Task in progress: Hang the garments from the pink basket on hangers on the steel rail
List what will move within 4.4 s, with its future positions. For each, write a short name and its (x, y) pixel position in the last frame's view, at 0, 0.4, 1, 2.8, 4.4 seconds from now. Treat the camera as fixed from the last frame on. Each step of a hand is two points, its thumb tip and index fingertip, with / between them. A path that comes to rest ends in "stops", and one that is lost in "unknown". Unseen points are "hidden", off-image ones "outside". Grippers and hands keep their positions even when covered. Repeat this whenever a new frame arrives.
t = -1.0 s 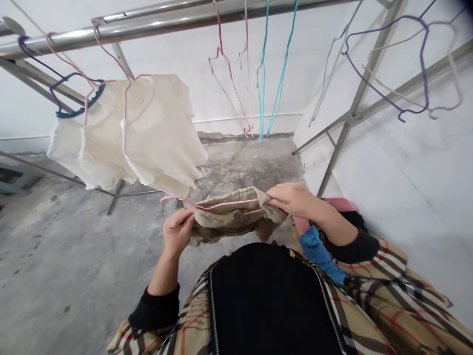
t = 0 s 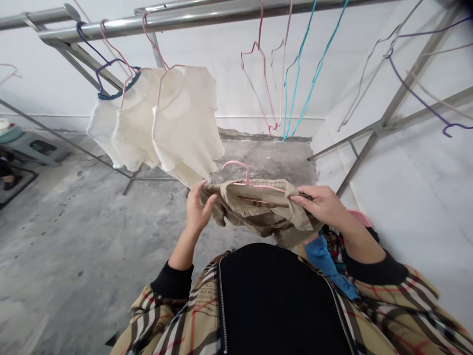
khaki shirt: (259, 209) (259, 208) (231, 206) hidden (214, 137)
pink hanger: (250, 184) (255, 192) (214, 187) hidden hidden
left hand: (213, 194)/(207, 182) (225, 203)/(229, 198) (195, 195)/(197, 191) (213, 215)/(212, 208) (309, 227)/(299, 225)
right hand: (292, 197)/(292, 202) (293, 193)/(289, 198) (300, 193)/(294, 186) unknown

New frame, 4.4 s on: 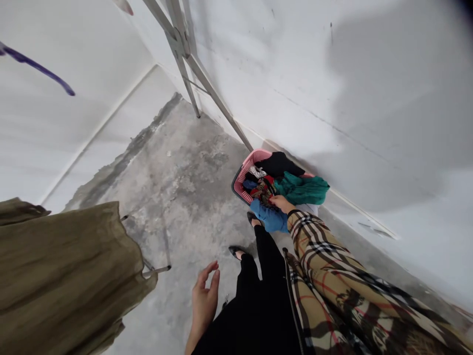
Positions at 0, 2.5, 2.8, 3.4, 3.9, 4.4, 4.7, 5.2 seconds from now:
red patterned top: (265, 192) outside outside outside outside outside outside outside
left hand: (218, 271)/(216, 264) outside outside outside outside outside outside outside

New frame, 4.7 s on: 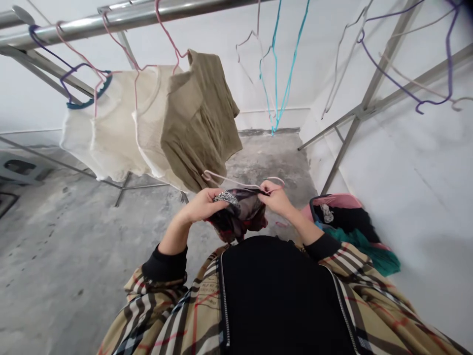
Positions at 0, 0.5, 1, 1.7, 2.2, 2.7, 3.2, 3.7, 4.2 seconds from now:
red patterned top: (238, 212) (248, 202) (248, 203) (234, 211) (252, 214) (237, 213) (234, 218) (247, 212) (255, 208)
pink hanger: (242, 183) (279, 168) (288, 189) (266, 211) (276, 206) (288, 192) (282, 200) (253, 201) (250, 196)
left hand: (230, 205)/(233, 203) (207, 189)/(212, 185) (224, 187)/(228, 191) (252, 204)/(252, 198) (254, 209)/(251, 208) (250, 201)/(243, 206) (239, 207)/(231, 217) (215, 207)/(219, 201) (225, 202)/(228, 203)
right hand: (260, 197)/(264, 196) (281, 185)/(287, 188) (285, 198)/(290, 199) (271, 205)/(269, 215) (277, 201)/(279, 215) (263, 221)/(259, 222) (263, 213)/(261, 213) (301, 193)/(300, 195) (307, 202)/(305, 183)

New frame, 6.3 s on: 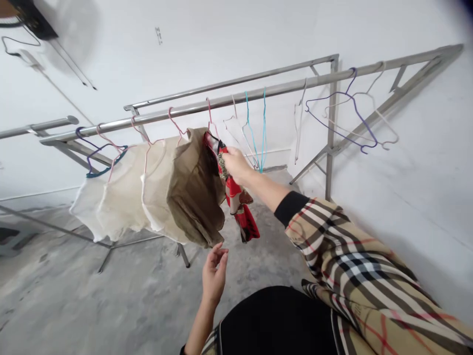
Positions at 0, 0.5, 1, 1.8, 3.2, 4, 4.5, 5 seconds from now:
red patterned top: (236, 197) (225, 174) stops
teal green shirt: (393, 290) (393, 290) (393, 290) (385, 264) (341, 221) (272, 234) (286, 244) (284, 236)
left hand: (226, 253)/(222, 245) (255, 253)/(250, 246) (301, 246)/(290, 242) (313, 236)/(301, 236) (283, 216)/(281, 216) (287, 238)/(286, 236) (269, 250)/(260, 238) (248, 238)/(250, 238)
right hand: (217, 155)/(215, 157) (255, 223)/(251, 213) (366, 280)/(371, 279) (398, 268)/(396, 272) (381, 207)/(362, 201) (287, 235)/(278, 225) (284, 219)/(283, 229) (314, 222)/(311, 219)

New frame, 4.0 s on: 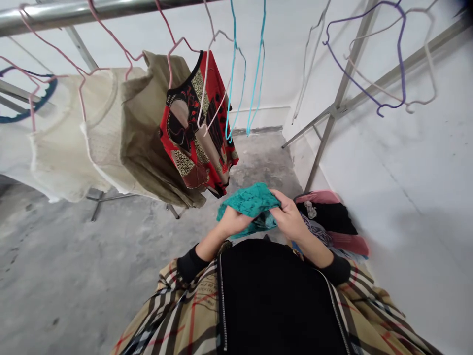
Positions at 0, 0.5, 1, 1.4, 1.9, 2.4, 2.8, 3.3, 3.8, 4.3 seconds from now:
teal green shirt: (249, 206) (266, 213) (264, 206) (246, 217) (244, 232) (251, 236) (246, 237) (208, 244) (208, 242) (203, 219)
white hanger: (219, 67) (219, 67) (219, 67) (219, 67) (219, 67) (219, 67) (219, 67) (212, 67) (194, 66) (256, 204)
left hand: (265, 211)/(264, 208) (248, 214)/(241, 203) (225, 206)/(228, 205) (203, 216)/(207, 210) (212, 228)/(213, 219) (218, 244)/(219, 230) (216, 244)/(213, 254) (202, 244)/(198, 255) (189, 230)/(195, 234) (178, 207)/(186, 204)
right hand: (266, 207)/(258, 196) (263, 194)/(260, 204) (297, 195)/(295, 191) (297, 201)/(293, 205) (288, 216)/(284, 218) (285, 233)/(284, 240) (273, 225)/(271, 224) (180, 97)/(184, 91) (195, 126)/(191, 124) (269, 214)/(264, 213)

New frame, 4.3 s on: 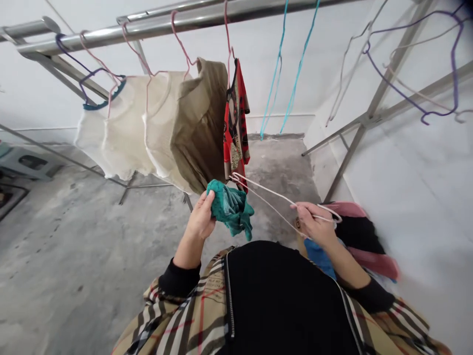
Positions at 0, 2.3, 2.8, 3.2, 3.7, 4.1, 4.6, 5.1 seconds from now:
teal green shirt: (231, 207) (250, 215) (260, 211) (256, 209) (267, 208) (277, 211) (274, 214) (280, 216)
white hanger: (281, 200) (257, 205) (259, 198) (250, 193) (262, 199) (275, 196) (281, 200) (286, 202)
left hand: (215, 190)/(219, 189) (216, 210)/(219, 208) (215, 206)/(217, 204) (216, 203)/(216, 204) (230, 202)/(229, 202) (232, 200)/(229, 188) (232, 197)/(235, 194) (241, 198)/(243, 189)
right hand: (298, 208)/(290, 208) (285, 207)/(280, 212) (309, 201)/(309, 200) (306, 236)/(307, 234) (300, 209)/(291, 209) (315, 210)/(306, 209) (318, 210)/(306, 208) (323, 213)/(311, 210)

